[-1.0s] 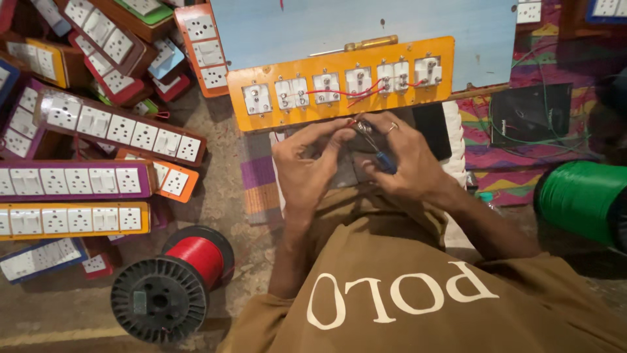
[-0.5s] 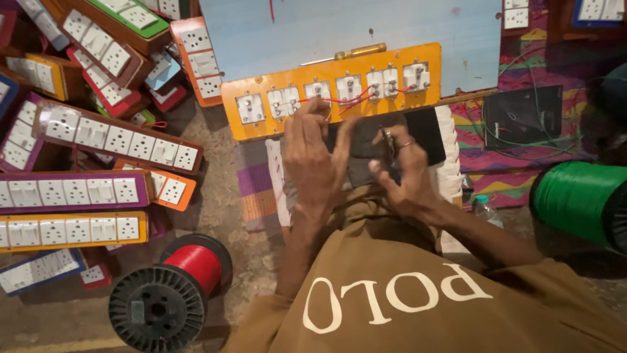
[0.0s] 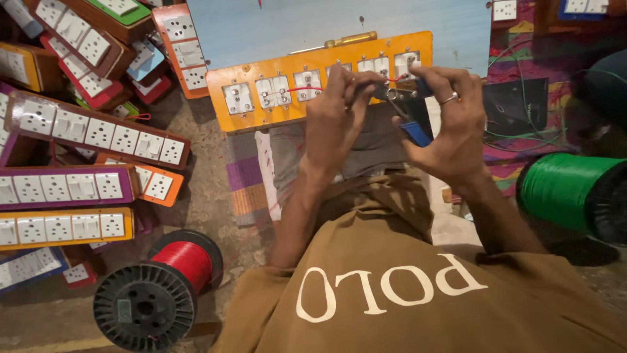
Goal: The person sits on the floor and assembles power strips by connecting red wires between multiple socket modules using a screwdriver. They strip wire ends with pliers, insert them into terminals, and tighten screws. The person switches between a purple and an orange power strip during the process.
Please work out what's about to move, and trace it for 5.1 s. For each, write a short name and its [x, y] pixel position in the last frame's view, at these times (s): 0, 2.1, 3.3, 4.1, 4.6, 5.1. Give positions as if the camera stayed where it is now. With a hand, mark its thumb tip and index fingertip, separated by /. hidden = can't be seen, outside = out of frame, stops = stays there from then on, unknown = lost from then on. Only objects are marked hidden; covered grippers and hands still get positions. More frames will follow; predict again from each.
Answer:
blue-handled pliers: [408, 110] [372, 6] [384, 14] stops
yellow-handled screwdriver: [340, 42] [370, 25] [437, 51] [362, 106] [362, 109] [359, 113]
red wire: [377, 82] [332, 75] [329, 85] [327, 78] [331, 79] [331, 81]
left hand: [372, 86]/[357, 80] [338, 97]/[316, 83] [335, 95]/[313, 91] [317, 89]/[311, 83] [318, 90]/[312, 84] [319, 93]/[315, 86]
right hand: [399, 120]/[417, 73] [392, 16]/[394, 4] [404, 65]/[405, 42] [343, 97]/[347, 88] [337, 91]/[342, 85] [335, 95]/[339, 86]

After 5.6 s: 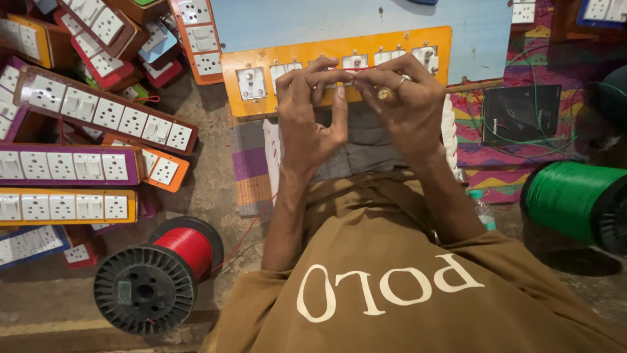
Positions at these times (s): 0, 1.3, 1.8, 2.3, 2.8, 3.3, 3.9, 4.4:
yellow-handled screwdriver: [379, 92] [397, 81] [392, 82] [391, 80] [352, 79] [356, 78] [353, 77] [354, 89]
red wire: [353, 71] [345, 77] [349, 74] [340, 80] [325, 82] [325, 79] [314, 79] [321, 78]
left hand: [338, 90]/[337, 74] [351, 85]/[338, 76] [348, 85]/[339, 76] [346, 94]/[316, 92] [324, 90]/[304, 91] [330, 89]/[306, 92] [288, 110]/[295, 108] [315, 118]/[317, 82]
right hand: [355, 82]/[360, 70] [365, 91]/[387, 60] [364, 90]/[372, 70] [382, 77]/[410, 59] [345, 76]/[360, 63] [333, 94]/[338, 73] [335, 111]/[336, 98] [345, 90]/[345, 87]

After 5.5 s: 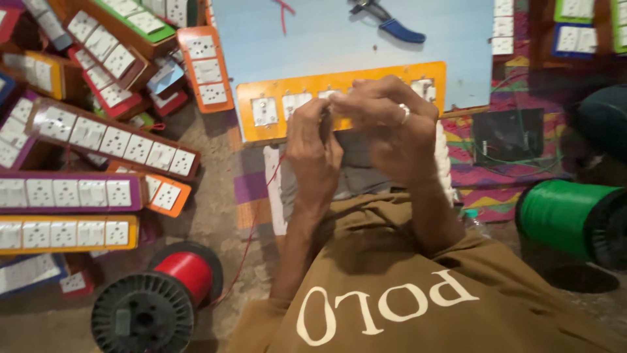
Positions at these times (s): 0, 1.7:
red wire: [318, 110] [333, 103]
right hand: [346, 114]/[337, 97] [374, 8]/outside

